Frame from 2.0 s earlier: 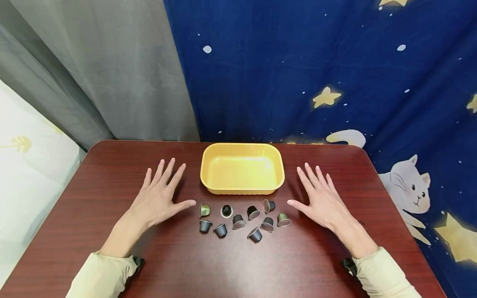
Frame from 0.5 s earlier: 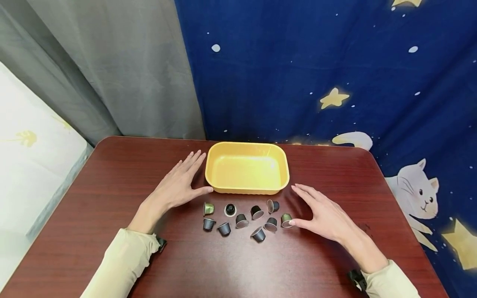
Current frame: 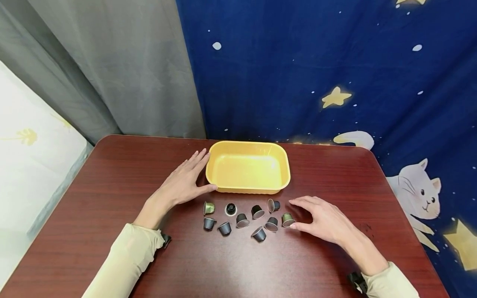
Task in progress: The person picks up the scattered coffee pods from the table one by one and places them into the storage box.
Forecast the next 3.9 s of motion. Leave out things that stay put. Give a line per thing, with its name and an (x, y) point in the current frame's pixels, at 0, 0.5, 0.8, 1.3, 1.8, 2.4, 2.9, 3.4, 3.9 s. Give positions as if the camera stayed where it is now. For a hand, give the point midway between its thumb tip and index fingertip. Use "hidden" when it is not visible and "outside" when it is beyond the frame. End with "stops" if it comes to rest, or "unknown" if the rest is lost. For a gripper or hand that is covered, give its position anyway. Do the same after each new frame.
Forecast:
green coffee pod: (288, 220) (288, 220) (288, 220) (289, 219) (289, 220) (290, 218) (291, 216) (291, 211) (290, 205)

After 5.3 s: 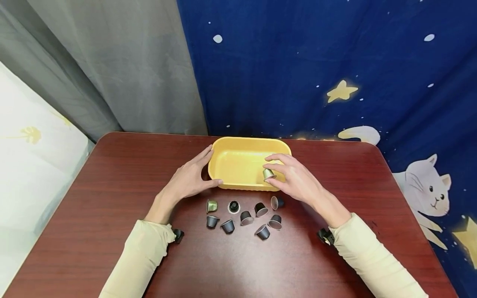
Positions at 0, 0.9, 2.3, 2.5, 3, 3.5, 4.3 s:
green coffee pod: (268, 174) (260, 168) (253, 161) (253, 161) (252, 164) (251, 165) (250, 167)
right hand: (260, 175) (252, 168) (246, 162) (246, 162) (245, 165) stops

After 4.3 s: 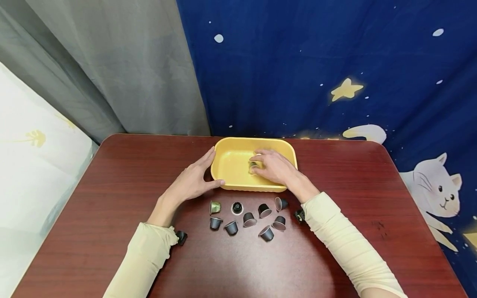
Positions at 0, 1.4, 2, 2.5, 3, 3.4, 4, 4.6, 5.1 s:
right hand: (246, 167) (253, 171) (259, 178) (264, 180) (269, 185) (275, 186) (282, 189) (288, 190) (286, 197)

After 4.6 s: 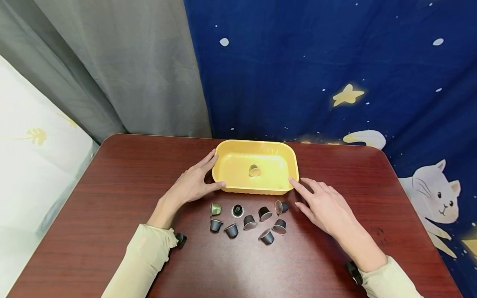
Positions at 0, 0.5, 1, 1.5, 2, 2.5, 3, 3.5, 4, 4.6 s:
dark coffee pod: (282, 207) (282, 207) (282, 207) (280, 207) (283, 209) (284, 212) (287, 210) (285, 209) (284, 204) (280, 197)
right hand: (289, 193) (287, 200) (282, 206) (277, 207) (277, 210) (278, 211) (281, 208) (279, 208) (279, 201) (274, 196)

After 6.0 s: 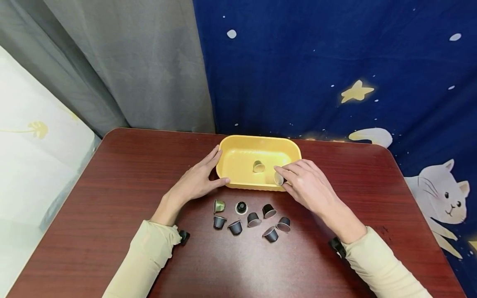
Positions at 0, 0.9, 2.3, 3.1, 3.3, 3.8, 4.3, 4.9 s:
dark coffee pod: (279, 179) (274, 174) (270, 167) (271, 168) (271, 169) (271, 170) stops
right hand: (275, 176) (271, 172) (265, 167) stops

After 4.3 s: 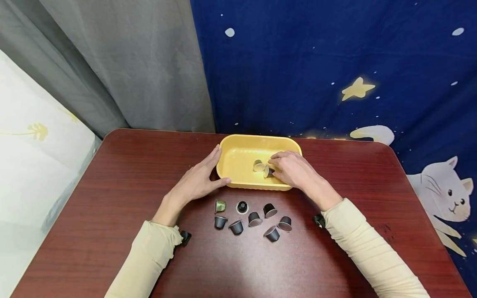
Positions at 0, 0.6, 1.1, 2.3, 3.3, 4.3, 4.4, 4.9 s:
right hand: (267, 168) (267, 167) (266, 166) (270, 174) (275, 189) (279, 202) (279, 204) (279, 217)

